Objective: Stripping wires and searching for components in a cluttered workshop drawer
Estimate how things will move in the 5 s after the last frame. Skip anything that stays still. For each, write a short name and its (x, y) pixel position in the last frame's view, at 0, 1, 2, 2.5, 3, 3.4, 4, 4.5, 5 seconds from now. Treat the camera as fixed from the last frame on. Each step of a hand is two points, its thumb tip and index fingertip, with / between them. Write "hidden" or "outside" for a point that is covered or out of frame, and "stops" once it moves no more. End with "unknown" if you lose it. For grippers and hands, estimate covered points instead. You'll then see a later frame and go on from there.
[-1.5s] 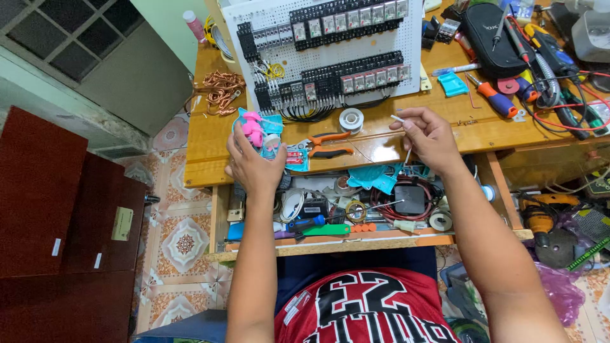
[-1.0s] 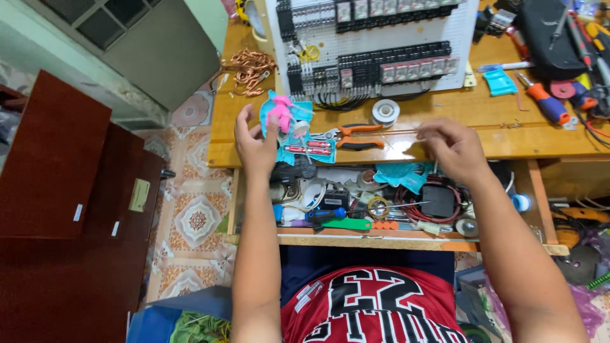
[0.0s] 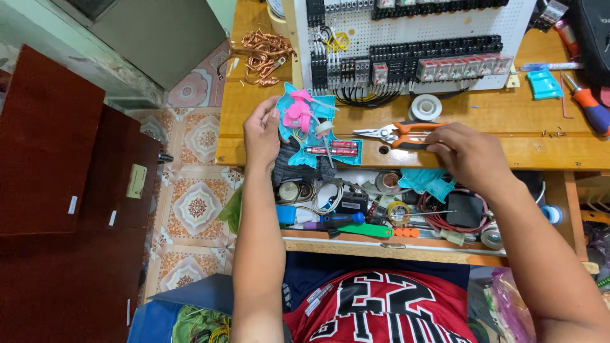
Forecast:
turquoise and pink toy gun half with batteries: (313, 130) (346, 129) (349, 145) (356, 144) stops
orange-handled wire stripper pliers: (402, 134) (452, 129) (457, 127) stops
left hand: (277, 109)/(280, 98) (308, 118)/(304, 98) (313, 135)/(317, 110) (349, 122)/(357, 113) (362, 120)/(367, 113) (361, 123)/(363, 121) (356, 118)/(356, 121) stops
right hand: (434, 142)/(430, 142) (478, 123)/(482, 113) (381, 156)/(385, 141) (358, 153)/(379, 135) (361, 144)/(376, 134) (377, 133)/(374, 126) (380, 119)/(376, 114) (380, 118)/(375, 113) (371, 130)/(373, 106)

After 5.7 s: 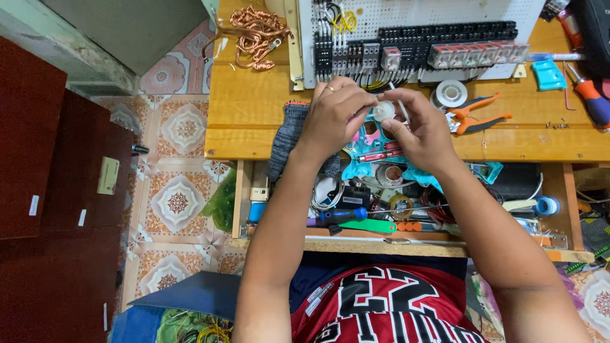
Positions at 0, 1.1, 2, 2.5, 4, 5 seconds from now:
left hand: (370, 105)/(374, 104) (366, 110)/(373, 108) (373, 112)/(382, 99) (375, 114)/(383, 103) (375, 112)/(373, 109) (380, 114)/(378, 112)

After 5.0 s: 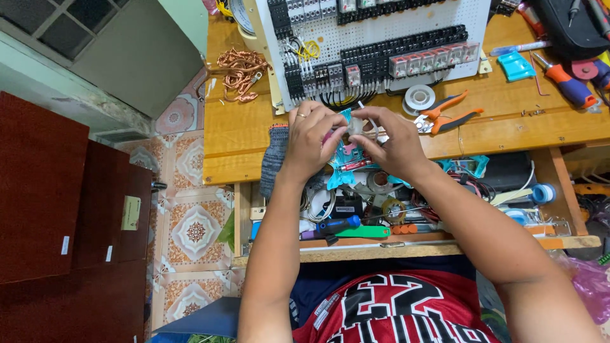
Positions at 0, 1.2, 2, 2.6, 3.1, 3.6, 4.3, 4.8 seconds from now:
short white tube: (374, 126) (371, 126) (370, 125) (358, 125) hidden hidden hidden hidden
left hand: (347, 127)/(346, 125) (348, 127)/(347, 125) (339, 130)/(332, 108) (337, 155)/(328, 110) (340, 154)/(324, 111) (334, 156)/(323, 112) stops
right hand: (353, 133)/(356, 113) (352, 136)/(354, 116) (349, 136)/(350, 116) (341, 119)/(339, 118) (346, 117)/(344, 118) (343, 115)/(341, 118) (345, 114)/(342, 120) (332, 114)/(335, 116)

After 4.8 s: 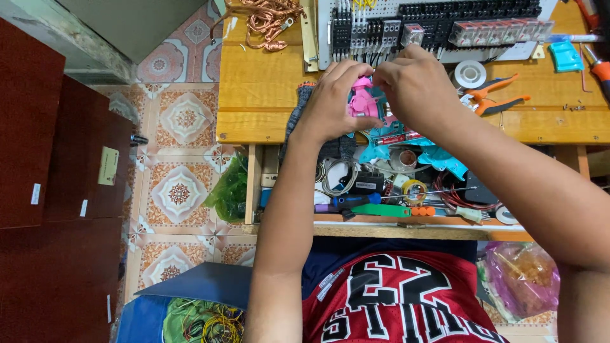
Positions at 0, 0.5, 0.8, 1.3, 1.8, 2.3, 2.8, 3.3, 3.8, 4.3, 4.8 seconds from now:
turquoise and pink toy gun half with batteries: (377, 115) (375, 114) (376, 114) (375, 115) (381, 116) (385, 120) (395, 121) (392, 121) stops
short white tube: hidden hidden hidden hidden (412, 70) (432, 88) (432, 87) (432, 91) stops
left hand: (384, 129)/(374, 74) (387, 126)/(370, 70) (381, 128)/(371, 70) (382, 128)/(372, 71) (385, 126)/(374, 73) (395, 124)/(390, 79) (407, 120)/(408, 68) (411, 112)/(413, 81) (410, 112)/(410, 85) (406, 110)/(407, 83) (403, 112)/(404, 85)
right hand: (379, 79)/(380, 82) (379, 78)/(379, 81) (372, 75)/(379, 78) (371, 79)/(378, 78) (391, 74)/(396, 68) (402, 112)/(412, 74) (411, 99)/(416, 75) (411, 94)/(421, 78) stops

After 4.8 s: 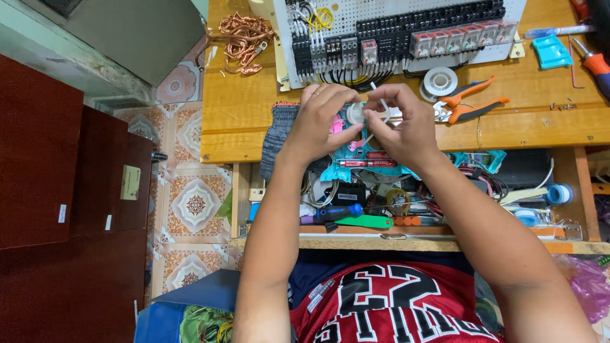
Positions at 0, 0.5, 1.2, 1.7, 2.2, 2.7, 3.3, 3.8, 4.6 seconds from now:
short white tube: (386, 108) (387, 109) (389, 111) (408, 114) (399, 113) (401, 100) (415, 109) (432, 115) hidden
left hand: (363, 126)/(361, 100) (360, 125)/(359, 100) (354, 127)/(355, 100) (361, 129)/(355, 107) (359, 115)/(352, 87) (361, 115)/(364, 107) (361, 112)/(362, 107) (354, 138)/(359, 103) (356, 124)/(345, 101)
right hand: (367, 110)/(371, 95) (368, 109)/(373, 96) (366, 115)/(374, 103) (400, 99)/(395, 93) (383, 115)/(381, 96) (408, 97)/(393, 82) (395, 111)/(390, 94) (429, 79)/(406, 81) (421, 183)/(420, 165)

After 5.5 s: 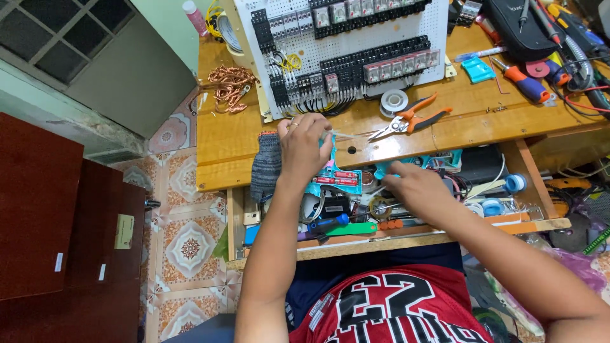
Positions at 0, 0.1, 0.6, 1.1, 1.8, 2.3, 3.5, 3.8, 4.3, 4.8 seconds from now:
short white tube: hidden (397, 187) (387, 152) (364, 127) (359, 129) (356, 131) stops
left hand: (327, 138)/(329, 130) (329, 134)/(330, 128) (328, 132)/(338, 127) (332, 132)/(333, 122) (334, 128)/(335, 128) stops
right hand: (387, 187)/(388, 187) (397, 190)/(397, 190) (407, 124)/(398, 123) (347, 128)/(343, 122) (352, 130)/(348, 127) stops

